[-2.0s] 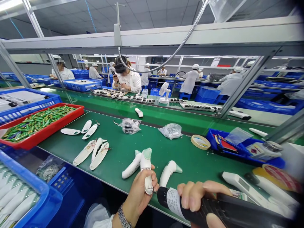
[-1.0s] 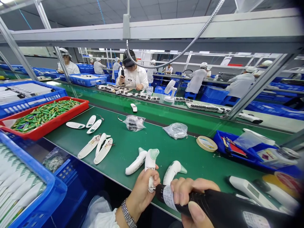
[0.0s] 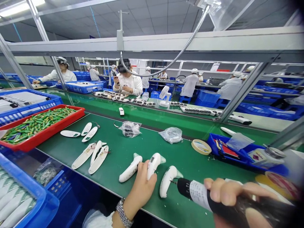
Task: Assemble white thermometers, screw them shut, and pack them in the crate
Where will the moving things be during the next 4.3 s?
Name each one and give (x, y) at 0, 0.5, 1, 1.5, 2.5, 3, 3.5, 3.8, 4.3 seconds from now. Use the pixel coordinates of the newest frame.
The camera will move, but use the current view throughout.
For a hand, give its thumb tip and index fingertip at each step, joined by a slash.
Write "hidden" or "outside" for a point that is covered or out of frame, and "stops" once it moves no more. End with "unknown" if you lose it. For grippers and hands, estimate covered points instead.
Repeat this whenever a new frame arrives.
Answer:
black electric screwdriver: (233, 204) (172, 128) (157, 126) (206, 159) (220, 183) (221, 196) (208, 199) (196, 196) (187, 188)
white thermometer with green tip: (153, 165) (159, 164) (155, 167) stops
white thermometer with green tip: (130, 169) (130, 169) (130, 169) (130, 169) (130, 169) (131, 162) (132, 169) stops
left hand: (155, 172)/(152, 161) (163, 171)/(158, 159) (143, 169)/(147, 164) (142, 165)/(145, 161) (144, 175)/(144, 159) (130, 159)/(132, 157) (137, 169)/(140, 162) (140, 163)/(137, 165) (140, 163)/(137, 166)
right hand: (253, 204)/(248, 191) (161, 122)/(166, 120) (149, 121)/(154, 120) (181, 151)/(184, 144) (191, 173)/(190, 159) (229, 195)/(224, 175) (203, 198)/(200, 177) (182, 192)/(180, 176) (167, 182)/(167, 170)

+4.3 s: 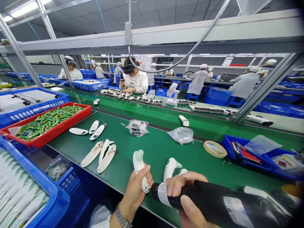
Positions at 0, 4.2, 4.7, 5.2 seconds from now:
white thermometer with green tip: (141, 171) hidden outside hidden
right hand: (187, 193)/(185, 178) (34, 116)/(41, 119) outside outside

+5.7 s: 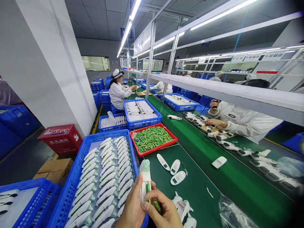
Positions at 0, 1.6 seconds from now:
white thermometer with green tip: (145, 182) (146, 189)
green battery: (148, 188) (148, 198)
left hand: (141, 173)/(151, 179) (145, 183)/(146, 173)
right hand: (146, 201)/(146, 202) (148, 192)/(148, 196)

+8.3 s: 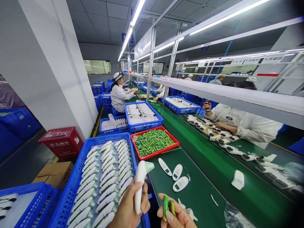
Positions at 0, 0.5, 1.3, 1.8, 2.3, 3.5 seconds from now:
white thermometer with green tip: (140, 185) (144, 193) (148, 200) (147, 200) (140, 195) (139, 193)
green battery: hidden hidden (150, 208) (149, 208) (143, 203) (142, 204)
green battery: hidden hidden (160, 218) (159, 218) (159, 207) (145, 214)
left hand: (142, 180)/(146, 183) (142, 182)/(151, 183) (143, 187)/(157, 190) (141, 186)/(155, 187) (136, 181)/(148, 182) (141, 185)/(145, 185)

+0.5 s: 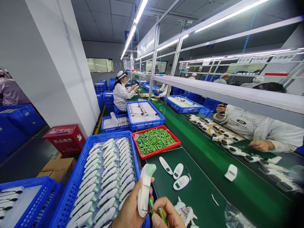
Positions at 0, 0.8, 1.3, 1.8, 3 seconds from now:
white thermometer with green tip: (145, 189) (149, 196) (147, 196) (141, 191) (140, 189)
green battery: hidden (151, 204) (150, 204) (144, 198) (143, 200)
green battery: hidden (160, 213) (160, 214) (160, 203) (146, 209)
left hand: (143, 178)/(152, 180) (144, 183)/(157, 186) (142, 182)/(155, 184) (137, 178)/(149, 179) (142, 182)/(146, 182)

